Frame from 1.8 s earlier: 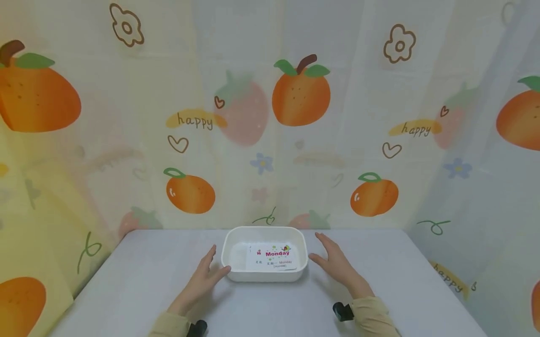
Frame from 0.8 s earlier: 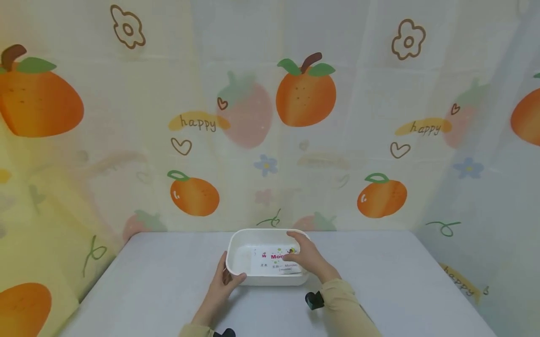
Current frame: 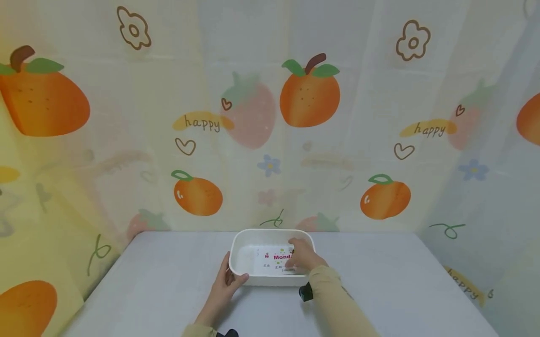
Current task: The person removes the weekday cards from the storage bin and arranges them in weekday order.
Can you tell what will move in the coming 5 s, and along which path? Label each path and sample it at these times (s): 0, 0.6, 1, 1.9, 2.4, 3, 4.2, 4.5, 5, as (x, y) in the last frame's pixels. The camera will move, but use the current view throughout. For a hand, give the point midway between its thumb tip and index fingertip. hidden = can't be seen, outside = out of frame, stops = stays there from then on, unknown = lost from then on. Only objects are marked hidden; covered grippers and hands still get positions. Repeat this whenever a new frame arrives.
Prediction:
Monday card: (282, 260) (281, 260) (281, 261) (281, 258) (281, 260) (279, 259) (289, 250) (305, 246) (332, 246)
right hand: (282, 252) (283, 256) (282, 259) (284, 253) (283, 253) (282, 250) (291, 232) (308, 230) (337, 231)

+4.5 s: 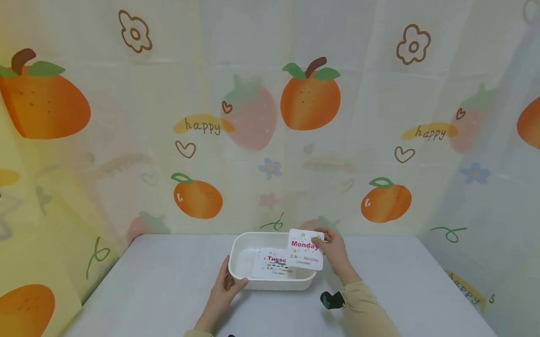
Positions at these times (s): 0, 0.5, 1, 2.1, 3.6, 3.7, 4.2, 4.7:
Monday card: (305, 249) (333, 249) (340, 261) (334, 269) stops
right hand: (308, 233) (337, 234) (344, 246) (335, 253) (299, 232) (294, 233) (280, 242) (279, 252)

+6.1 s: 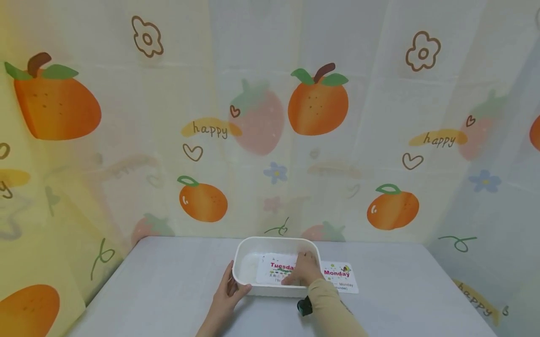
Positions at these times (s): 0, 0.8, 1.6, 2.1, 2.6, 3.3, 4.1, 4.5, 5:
Tuesday card: (285, 270) (287, 264) (292, 261) (308, 259) (345, 263) (377, 275) (372, 276) stops
right hand: (286, 267) (288, 262) (297, 251) (317, 251) (357, 258) (386, 270) (381, 270) (380, 271) (375, 272)

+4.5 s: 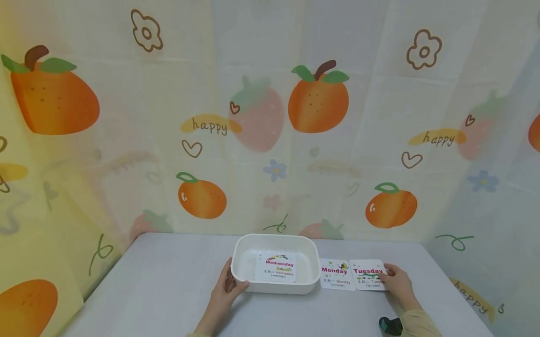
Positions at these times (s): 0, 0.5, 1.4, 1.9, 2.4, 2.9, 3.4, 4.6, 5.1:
right hand: (377, 269) (373, 270) (354, 261) (325, 253) (298, 250) (285, 251) (283, 253) (284, 260) (284, 262)

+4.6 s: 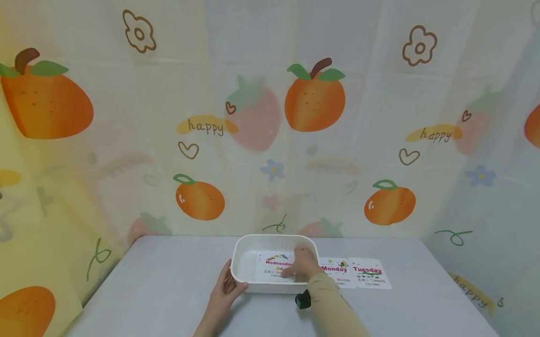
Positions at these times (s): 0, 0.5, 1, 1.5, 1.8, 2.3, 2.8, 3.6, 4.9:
Wednesday card: (279, 266) (280, 266) (280, 267) (281, 266) (282, 264) (281, 259) (283, 255) (335, 253) (406, 273)
right hand: (284, 260) (284, 262) (283, 262) (284, 262) (284, 261) (287, 252) (289, 243) (344, 246) (416, 267)

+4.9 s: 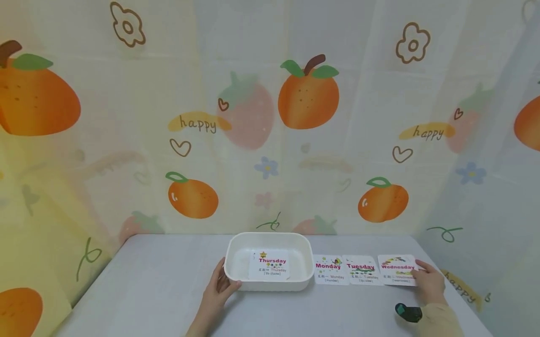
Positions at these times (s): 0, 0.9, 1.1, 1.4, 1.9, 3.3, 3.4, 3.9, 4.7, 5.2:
right hand: (409, 264) (407, 264) (406, 265) (405, 266) (405, 263) (310, 235) (302, 235) (279, 242) (274, 251) (275, 256)

